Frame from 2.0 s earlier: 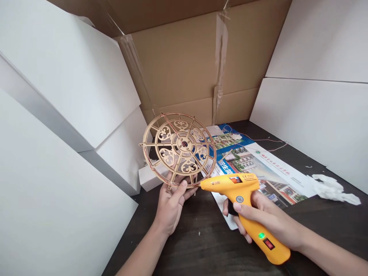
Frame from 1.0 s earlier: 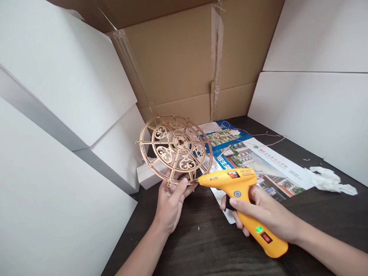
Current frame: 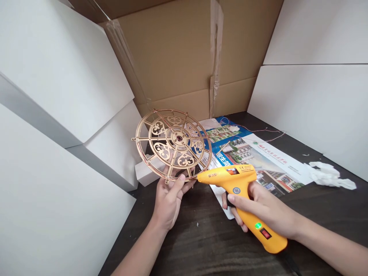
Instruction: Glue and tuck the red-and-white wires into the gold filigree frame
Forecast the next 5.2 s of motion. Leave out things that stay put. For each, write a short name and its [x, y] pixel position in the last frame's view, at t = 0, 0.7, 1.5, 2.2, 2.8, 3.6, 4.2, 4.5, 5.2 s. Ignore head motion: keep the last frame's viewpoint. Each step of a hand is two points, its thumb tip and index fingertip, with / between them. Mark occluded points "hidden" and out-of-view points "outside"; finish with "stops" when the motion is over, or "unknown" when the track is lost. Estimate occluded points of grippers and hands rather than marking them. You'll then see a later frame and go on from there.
round gold filigree frame with wires: [174, 143] [173, 144] [173, 145] [175, 145] [171, 143] [168, 144] [177, 142] [181, 143] [182, 140]
yellow hot glue gun: [241, 195] [242, 195] [243, 195] [243, 196] [243, 195] [270, 167] [268, 175] [270, 181] [270, 181]
left hand: [184, 175]/[175, 156] [183, 174]/[173, 155] [186, 175]/[177, 157] [189, 176]/[177, 156] [183, 174]/[174, 157] [177, 173]/[174, 165] [184, 181]/[171, 156] [188, 183]/[169, 156] [196, 192]/[174, 158]
right hand: [225, 195]/[229, 207] [226, 195]/[229, 205] [226, 200]/[231, 209] [227, 197]/[227, 208] [228, 194]/[228, 207] [255, 159]/[249, 167] [261, 165]/[287, 182] [226, 172]/[228, 166] [210, 185]/[204, 179]

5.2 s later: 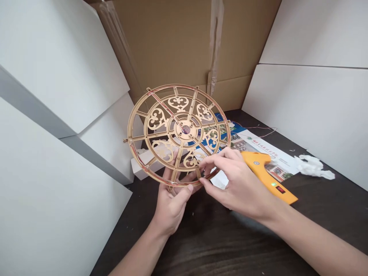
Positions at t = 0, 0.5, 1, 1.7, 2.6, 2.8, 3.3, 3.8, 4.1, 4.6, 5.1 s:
round gold filigree frame with wires: [181, 133] [180, 132] [180, 134] [181, 136] [183, 137] [183, 140] [187, 136] [191, 136] [191, 134] [190, 132] [191, 130]
left hand: [194, 182]/[172, 150] [195, 182]/[174, 152] [201, 184]/[180, 155] [200, 187]/[187, 158] [200, 188]/[189, 161] [199, 185]/[189, 160] [200, 186]/[190, 160] [203, 186]/[196, 163] [200, 181]/[194, 164] [199, 180]/[192, 164] [202, 180]/[191, 158]
right hand: [206, 176]/[201, 171] [199, 179]/[197, 173] [201, 179]/[198, 173] [201, 182]/[196, 176] [201, 181]/[195, 173] [203, 183]/[194, 173] [203, 183]/[196, 172] [204, 183]/[197, 172] [202, 182]/[196, 177] [204, 181]/[197, 176] [201, 180]/[198, 179]

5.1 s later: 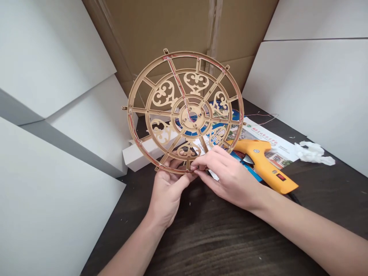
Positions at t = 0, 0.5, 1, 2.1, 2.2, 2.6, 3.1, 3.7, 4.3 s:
round gold filigree frame with wires: [187, 115] [189, 117] [189, 118] [166, 118] [164, 117] [174, 117] [187, 103] [187, 108] [188, 109]
left hand: [199, 171]/[187, 147] [194, 168]/[185, 144] [194, 170]/[179, 142] [184, 165]/[168, 141] [184, 165]/[167, 140] [193, 172]/[185, 145] [183, 163]/[179, 157] [182, 161]/[177, 160] [181, 163]/[178, 161]
right hand: [198, 171]/[195, 170] [199, 172]/[194, 171] [199, 174]/[194, 172] [211, 147]/[229, 165] [203, 152]/[217, 169] [206, 153]/[202, 156] [217, 144]/[214, 147] stops

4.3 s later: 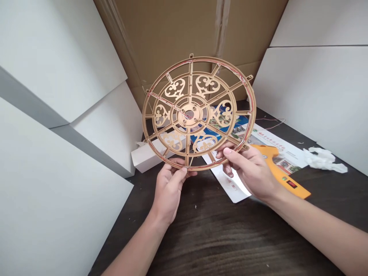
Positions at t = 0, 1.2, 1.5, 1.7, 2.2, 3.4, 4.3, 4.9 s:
round gold filigree frame with wires: [196, 114] [201, 108] [201, 116] [202, 116] [202, 120] [197, 119] [202, 118] [201, 109]
left hand: [188, 166]/[185, 163] [173, 168]/[180, 160] [174, 167]/[182, 160] [178, 168]/[184, 161] [183, 170]/[184, 162] [184, 171]/[178, 168] [187, 171]/[187, 162] [201, 170]/[204, 180]
right hand: [224, 150]/[221, 152] [240, 148]/[241, 142] [239, 147]/[240, 142] [241, 147]/[242, 142] [240, 146]/[241, 143] [231, 150]/[237, 151] [234, 147]/[239, 143] [234, 146]/[238, 143]

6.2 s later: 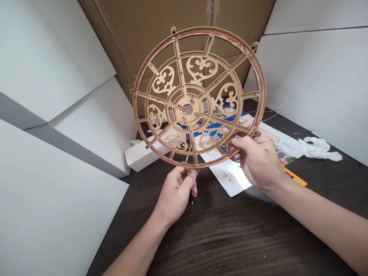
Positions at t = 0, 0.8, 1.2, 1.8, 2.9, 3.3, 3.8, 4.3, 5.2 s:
round gold filigree frame with wires: [195, 101] [195, 98] [196, 102] [197, 105] [197, 104] [197, 107] [197, 109] stops
left hand: [198, 172]/[196, 176] [196, 170]/[194, 173] [195, 168]/[192, 174] [192, 173]/[191, 179] [193, 169]/[192, 175] [192, 170]/[192, 176] [191, 178]/[190, 180] [193, 171]/[192, 179] [196, 176]/[195, 187]

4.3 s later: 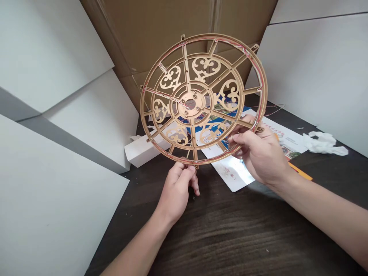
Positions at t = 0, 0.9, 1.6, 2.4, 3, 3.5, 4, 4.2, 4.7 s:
round gold filigree frame with wires: [200, 100] [199, 103] [196, 99] [192, 113] [193, 115] [193, 113] [193, 115] [194, 114] [193, 104]
left hand: [195, 165]/[193, 174] [198, 171]/[197, 182] [190, 157]/[186, 162] [176, 161]/[176, 166] [172, 164]/[174, 173] [179, 167]/[174, 177] [183, 177]/[176, 174] [181, 174]/[179, 169] [175, 162]/[176, 161]
right hand: [230, 138]/[238, 136] [235, 138]/[244, 134] [227, 143]/[236, 141] [229, 144]/[233, 139] [231, 144]/[238, 138] [232, 145]/[240, 140] [231, 144]/[239, 139] [231, 144]/[239, 139] [227, 145]/[238, 145]

